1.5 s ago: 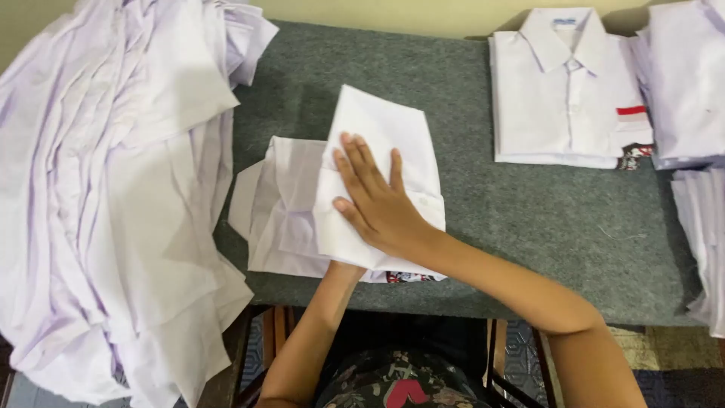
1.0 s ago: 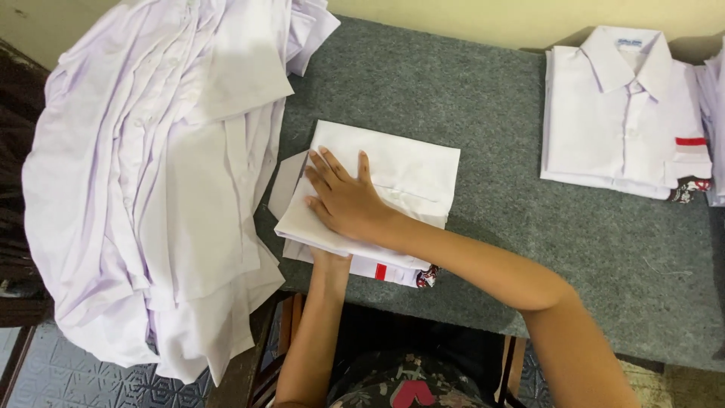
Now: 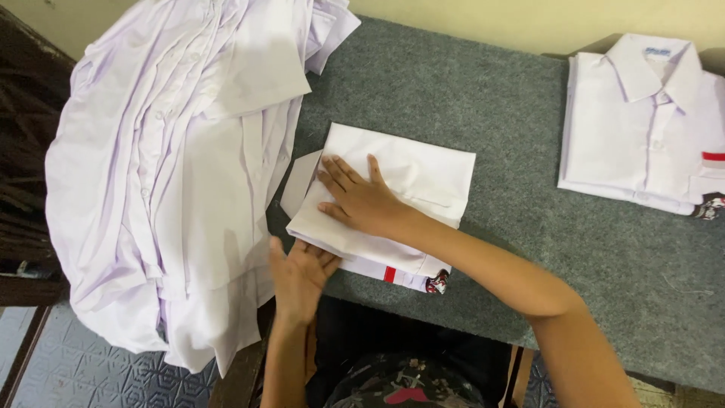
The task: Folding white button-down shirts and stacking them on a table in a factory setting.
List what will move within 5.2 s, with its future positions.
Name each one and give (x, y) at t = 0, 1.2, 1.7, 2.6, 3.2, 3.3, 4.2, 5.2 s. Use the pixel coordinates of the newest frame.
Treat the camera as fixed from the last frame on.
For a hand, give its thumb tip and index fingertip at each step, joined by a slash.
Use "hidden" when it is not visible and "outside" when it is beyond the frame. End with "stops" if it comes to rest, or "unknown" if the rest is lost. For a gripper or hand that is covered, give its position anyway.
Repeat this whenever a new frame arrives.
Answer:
white button-down shirt with red patch: (383, 205) (398, 210) (506, 244) (505, 247) (491, 246) stops
left hand: (266, 239)/(313, 216) (305, 208)/(303, 204) (446, 152)/(451, 147) (437, 291)/(428, 289) (418, 308)/(398, 280) (416, 310)/(402, 294) (481, 266)/(491, 236) (487, 232)/(491, 194)
right hand: (319, 208)/(319, 176) (398, 153)/(420, 161) (573, 228)/(557, 229) (458, 191)/(447, 165) (438, 165)/(438, 167) (437, 166)/(437, 167) (437, 169)/(438, 164) (580, 180)/(584, 172)

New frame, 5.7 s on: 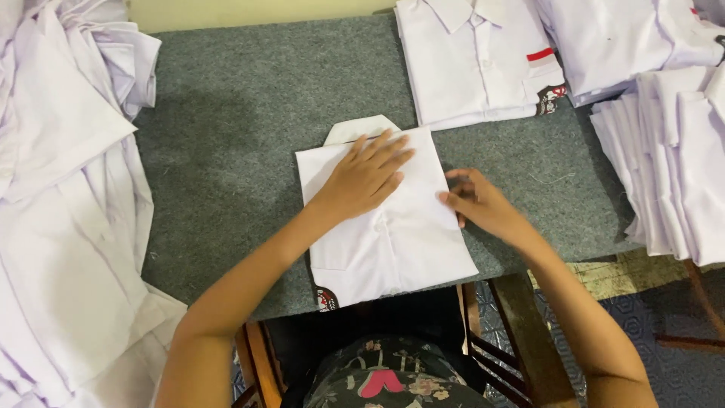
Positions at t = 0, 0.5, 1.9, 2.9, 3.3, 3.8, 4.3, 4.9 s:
left hand: (400, 175)/(415, 154) (418, 168)/(437, 145) (388, 186)/(399, 154) (293, 169)/(305, 151) (302, 163)/(308, 148) (310, 166)/(312, 153) (306, 156)/(312, 148) (300, 158)/(310, 148)
right hand: (445, 196)/(448, 177) (460, 278)/(455, 259) (378, 352)/(379, 343) (432, 141)/(418, 125) (429, 137)/(423, 122) (421, 138)/(422, 125) (428, 131)/(423, 127) (433, 130)/(423, 126)

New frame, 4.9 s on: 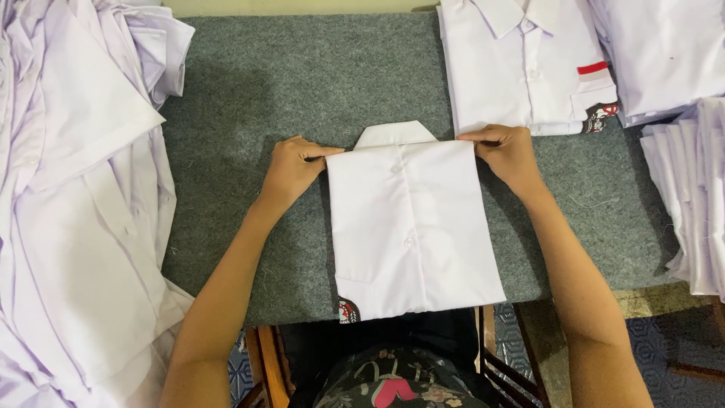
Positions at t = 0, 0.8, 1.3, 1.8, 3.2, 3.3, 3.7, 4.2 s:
white button-down shirt with red patch: (412, 226) (413, 226) (413, 226) (410, 226) (371, 163) stops
left hand: (327, 159)/(338, 150) (385, 189)/(390, 148) (390, 195)/(383, 152) (351, 161)/(337, 160) (374, 134)/(377, 100) (370, 130)/(377, 100) (375, 134)/(382, 103) (358, 126)/(371, 101)
right hand: (470, 141)/(460, 135) (407, 181)/(401, 141) (411, 170)/(422, 132) (421, 148)/(437, 139) (374, 207)/(360, 169) (374, 213)/(359, 173) (384, 254)/(358, 232) (319, 246)/(293, 219)

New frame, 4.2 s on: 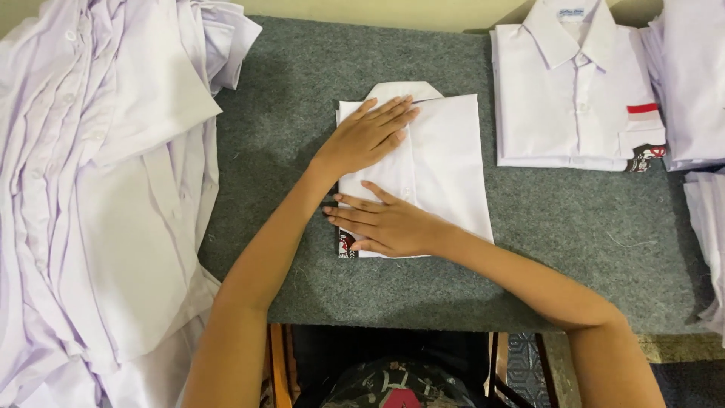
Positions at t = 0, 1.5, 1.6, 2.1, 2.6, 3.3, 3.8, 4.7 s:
left hand: (404, 137)/(419, 114) (392, 130)/(385, 94) (402, 148)/(394, 111) (389, 140)/(380, 105) (343, 107)/(328, 80) (393, 150)/(407, 120) (387, 141)/(387, 105) (366, 110)/(363, 119)
right hand: (352, 250)/(329, 220) (426, 132)/(433, 95) (407, 153)/(413, 120) (422, 155)/(427, 122) (465, 129)/(478, 103) (372, 261)/(348, 222) (414, 168)/(415, 129) (448, 138)/(439, 129)

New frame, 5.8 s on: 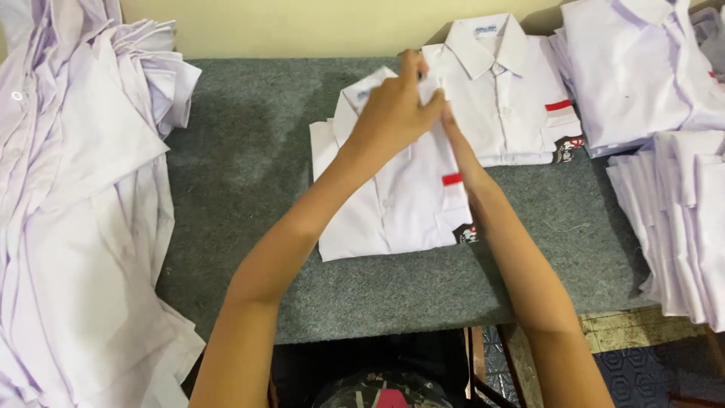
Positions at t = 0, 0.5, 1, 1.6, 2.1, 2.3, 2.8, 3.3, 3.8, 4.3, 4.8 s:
white button-down shirt with red patch: (391, 173) (389, 174) (366, 177) (359, 181) stops
left hand: (433, 94)/(419, 80) (326, 112)/(326, 121) (311, 137)/(299, 122) (298, 149)/(273, 126) (354, 186)/(351, 147) (356, 190)/(345, 150) (305, 153)/(282, 127) (352, 182)/(339, 144) (301, 146)/(287, 117) (338, 169)/(346, 141) (336, 167)/(346, 139)
right hand: (443, 107)/(403, 120) (435, 120)/(433, 99) (419, 123)/(417, 111) (394, 211)/(395, 150) (421, 139)/(408, 132) (350, 189)/(358, 149) (370, 165)/(399, 132) (358, 181)/(366, 141) (379, 158)/(387, 127) (324, 286)/(302, 244) (348, 209)/(336, 182)

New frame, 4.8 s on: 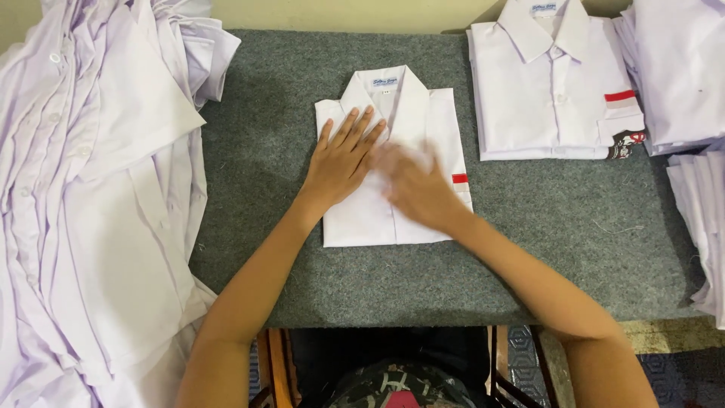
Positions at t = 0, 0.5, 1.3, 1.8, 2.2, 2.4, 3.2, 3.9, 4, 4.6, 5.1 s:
white button-down shirt with red patch: (391, 167) (391, 167) (391, 167) (392, 170) (392, 169) (418, 145) (559, 73) (560, 74) (567, 74) stops
left hand: (374, 153)/(386, 123) (358, 132)/(350, 101) (325, 130)/(310, 107) (329, 151)/(316, 145) (336, 135)/(323, 129) (351, 101)/(338, 91) (498, 30)/(492, 44) (490, 42)/(474, 45) (492, 37)/(474, 24) (558, 28)/outside (555, 34)/(528, 6)
right hand: (384, 197)/(373, 168) (426, 135)/(433, 97) (433, 123)/(447, 97) (445, 141)/(465, 128) (449, 136)/(453, 141) (485, 112)/(486, 111) (638, 36)/(629, 39) (623, 45)/(625, 41) (627, 38)/(635, 21) (582, 13)/outside (578, 18)/(570, 2)

